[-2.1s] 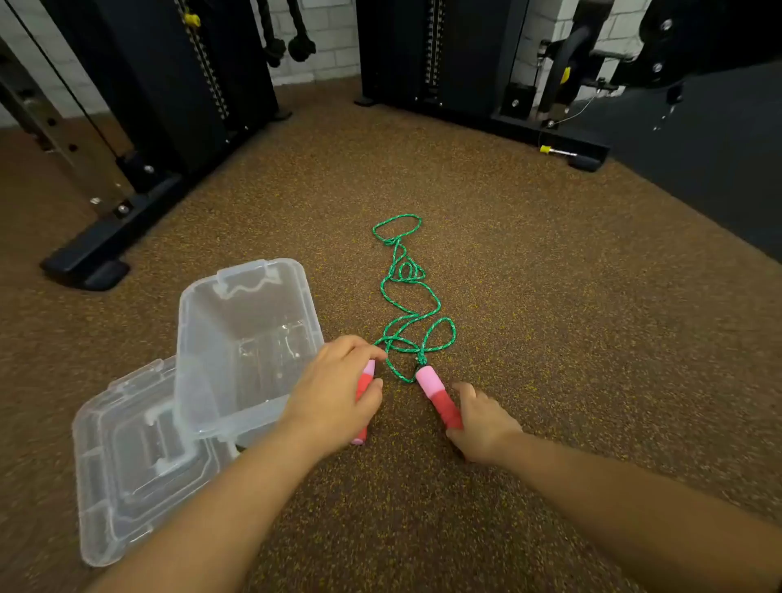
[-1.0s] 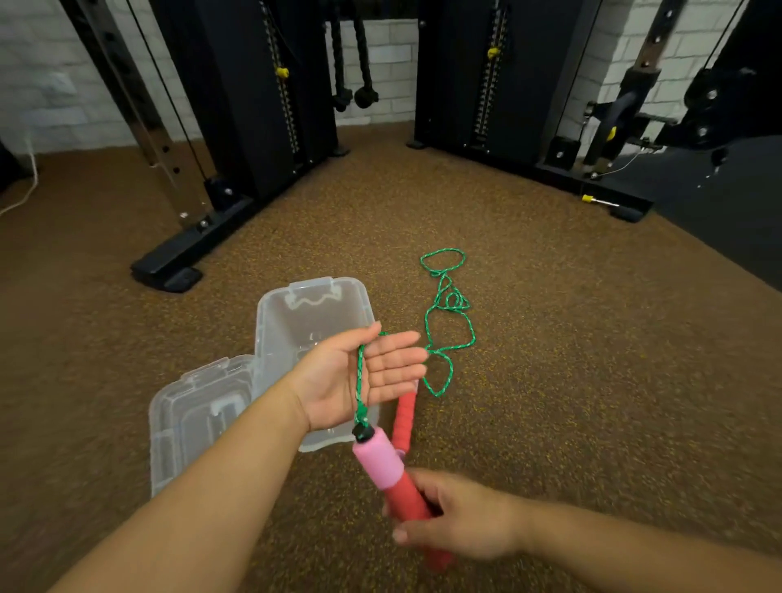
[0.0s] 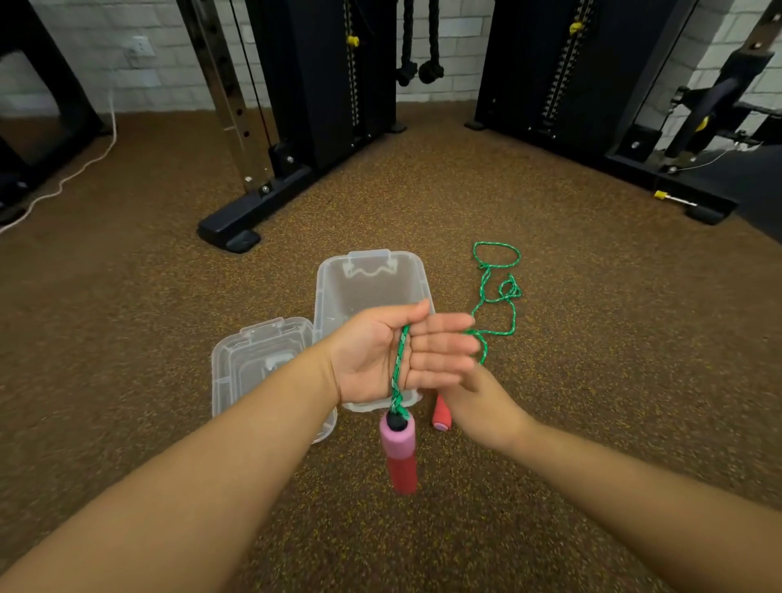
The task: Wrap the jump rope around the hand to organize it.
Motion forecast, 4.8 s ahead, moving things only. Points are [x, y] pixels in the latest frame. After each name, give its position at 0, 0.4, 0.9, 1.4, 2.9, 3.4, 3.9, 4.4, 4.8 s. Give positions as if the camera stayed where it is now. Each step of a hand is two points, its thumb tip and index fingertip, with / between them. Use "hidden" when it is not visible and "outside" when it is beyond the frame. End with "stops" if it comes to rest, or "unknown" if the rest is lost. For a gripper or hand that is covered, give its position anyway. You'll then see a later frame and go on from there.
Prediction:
green jump rope with red and pink handles: [400, 391] [394, 365] [401, 381] [407, 370] [404, 365] [397, 338] [399, 354] [376, 369] [352, 355]
left hand: [429, 306]/[473, 327] [388, 285]/[430, 289] [434, 310]/[466, 386] [434, 296]/[472, 301] [436, 296]/[475, 320] [364, 252]/[416, 277] [388, 250]/[466, 340] [394, 245]/[389, 289] [366, 230]/[358, 275]
right hand: [427, 376]/[412, 378] [409, 415]/[414, 422] [436, 318]/[448, 337] [439, 337]/[438, 364] [437, 317]/[432, 342] [414, 384]/[421, 413] [438, 308]/[433, 330] [432, 340]/[421, 338] [488, 313]/[465, 320]

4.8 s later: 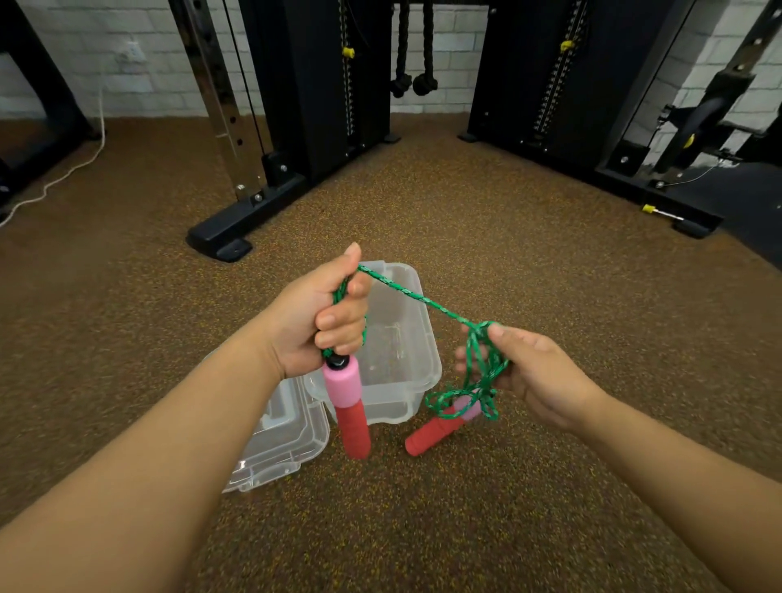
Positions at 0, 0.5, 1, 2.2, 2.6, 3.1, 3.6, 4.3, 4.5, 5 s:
green jump rope with red and pink handles: [347, 373] [351, 378] [375, 351] [374, 372] [346, 353] [375, 371] [376, 329] [383, 383] [377, 339] [378, 345]
left hand: [363, 245]/[355, 292] [383, 255]/[370, 304] [383, 243]/[414, 281] [400, 258]/[389, 300] [354, 228]/[341, 269] [408, 252]/[390, 295] [340, 228]/[411, 265] [444, 314]/[466, 353] [393, 248]/[436, 257] [362, 239]/[433, 326]
right hand: [487, 329]/[463, 336] [510, 342]/[501, 340] [428, 356]/[417, 380] [431, 359]/[417, 366] [489, 350]/[465, 358] [428, 351]/[420, 308] [408, 384]/[430, 406] [429, 303]/[431, 355] [422, 354]/[417, 388] [400, 323]/[395, 351]

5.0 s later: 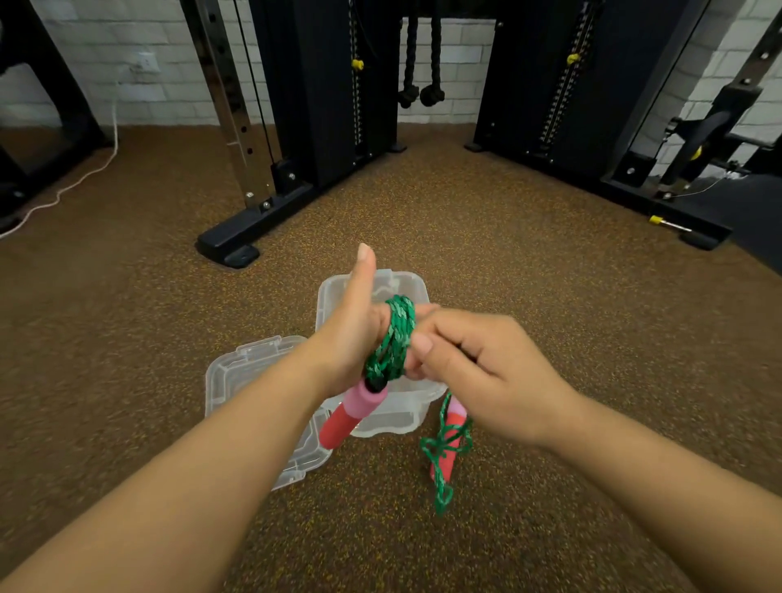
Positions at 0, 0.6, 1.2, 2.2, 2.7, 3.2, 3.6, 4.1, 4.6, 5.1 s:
green jump rope with red and pink handles: [389, 355] [383, 377] [377, 320] [395, 355] [392, 340] [389, 388] [398, 372] [361, 345] [377, 365] [364, 351]
left hand: [373, 249]/[442, 336] [419, 258]/[403, 308] [357, 225]/[410, 247] [431, 277]/[473, 288] [351, 232]/[412, 269] [456, 334]/[451, 397] [441, 325]/[422, 354] [384, 251]/[369, 277] [429, 278]/[412, 304] [396, 262]/[387, 288]
right hand: [412, 334]/[406, 361] [452, 304]/[450, 341] [422, 405]/[431, 417] [441, 335]/[434, 366] [421, 392]/[421, 408] [457, 304]/[461, 321] [465, 290]/[438, 338] [454, 366]/[436, 365] [418, 347]/[413, 296] [460, 333]/[419, 344]

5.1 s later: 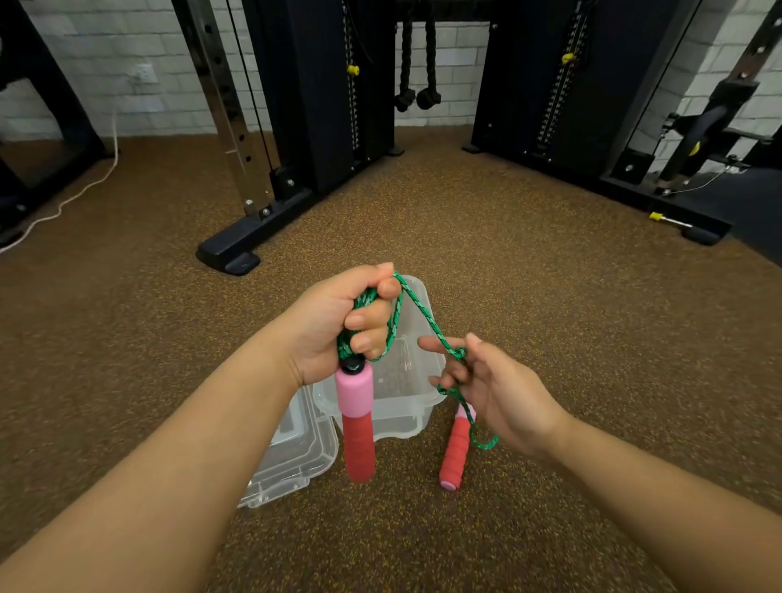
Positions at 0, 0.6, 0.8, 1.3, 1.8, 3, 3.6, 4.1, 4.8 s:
green jump rope with red and pink handles: [364, 357] [376, 374] [384, 375] [393, 337] [386, 372] [383, 352] [395, 367] [383, 343] [395, 331]
left hand: [395, 268]/[386, 294] [425, 290]/[412, 316] [432, 290]/[419, 316] [387, 247]/[427, 276] [455, 307]/[472, 359] [422, 278]/[430, 294] [463, 326]/[471, 371] [383, 239]/[428, 260] [386, 238]/[421, 271]
right hand: [460, 336]/[420, 348] [440, 381]/[445, 337] [439, 319]/[423, 318] [408, 390]/[422, 396] [449, 280]/[460, 324] [413, 358]/[409, 382] [452, 287]/[453, 322] [448, 334]/[443, 366] [407, 396]/[438, 403]

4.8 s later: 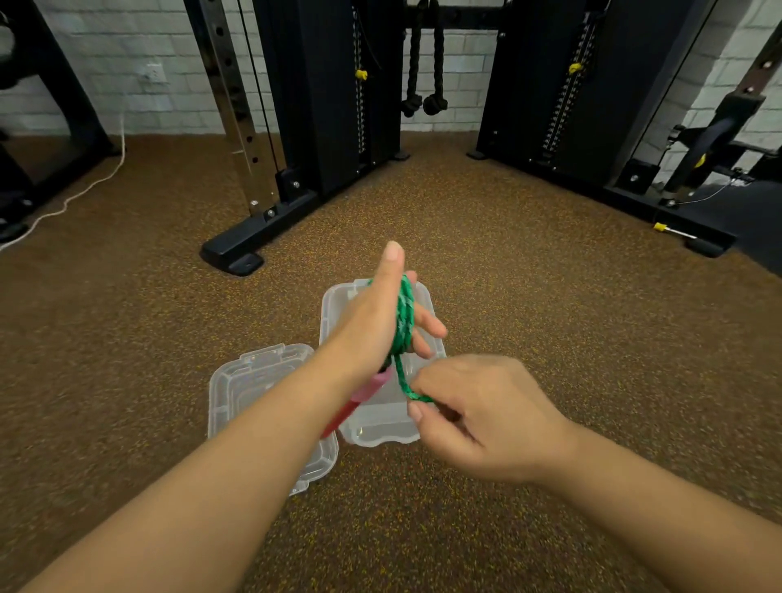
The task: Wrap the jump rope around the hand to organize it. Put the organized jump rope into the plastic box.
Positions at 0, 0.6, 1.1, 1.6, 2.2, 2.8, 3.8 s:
green jump rope with red and pink handles: [401, 336] [422, 371] [428, 398] [412, 381] [415, 344] [379, 297] [383, 351]
left hand: [394, 243]/[428, 276] [483, 304]/[449, 382] [450, 385]/[435, 370] [425, 353]/[435, 341] [405, 278]/[415, 263] [351, 255]/[352, 238] [380, 331]/[384, 335]
right hand: [412, 402]/[444, 410] [450, 338]/[431, 325] [448, 334]/[427, 334] [436, 351]/[410, 309] [392, 387]/[391, 332] [361, 383]/[386, 329] [365, 397]/[413, 349]

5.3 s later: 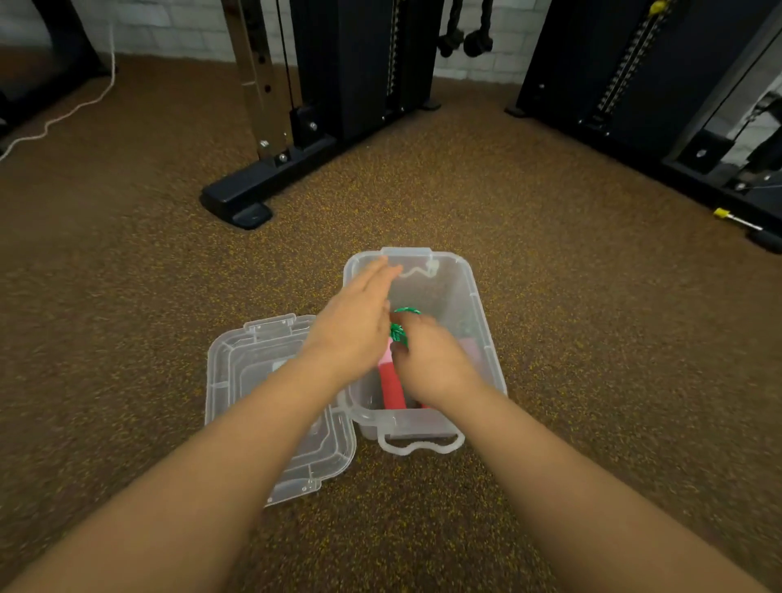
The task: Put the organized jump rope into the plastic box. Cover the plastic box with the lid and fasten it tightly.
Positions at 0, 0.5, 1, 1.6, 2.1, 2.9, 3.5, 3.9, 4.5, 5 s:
clear plastic lid with handle: [266, 389] [266, 389] [275, 404] [244, 367] [216, 263] [426, 316] [417, 329] [423, 359] [431, 398] [428, 397]
left hand: [379, 300]/[393, 257] [273, 478]/[271, 415] [239, 504]/[254, 430] [166, 416]/[182, 406] outside [370, 342]/[381, 323] [368, 353]/[358, 349] [369, 393]/[361, 388] [435, 475]/[434, 380] [451, 548]/[453, 416]
right hand: [397, 341]/[390, 321] [265, 494]/[234, 429] [327, 499]/[299, 436] [300, 453]/[273, 427] [299, 358]/[311, 307] [502, 336]/[486, 325] [479, 340]/[468, 343] [490, 375]/[474, 375] [507, 418]/[489, 442] [513, 433]/[473, 456]

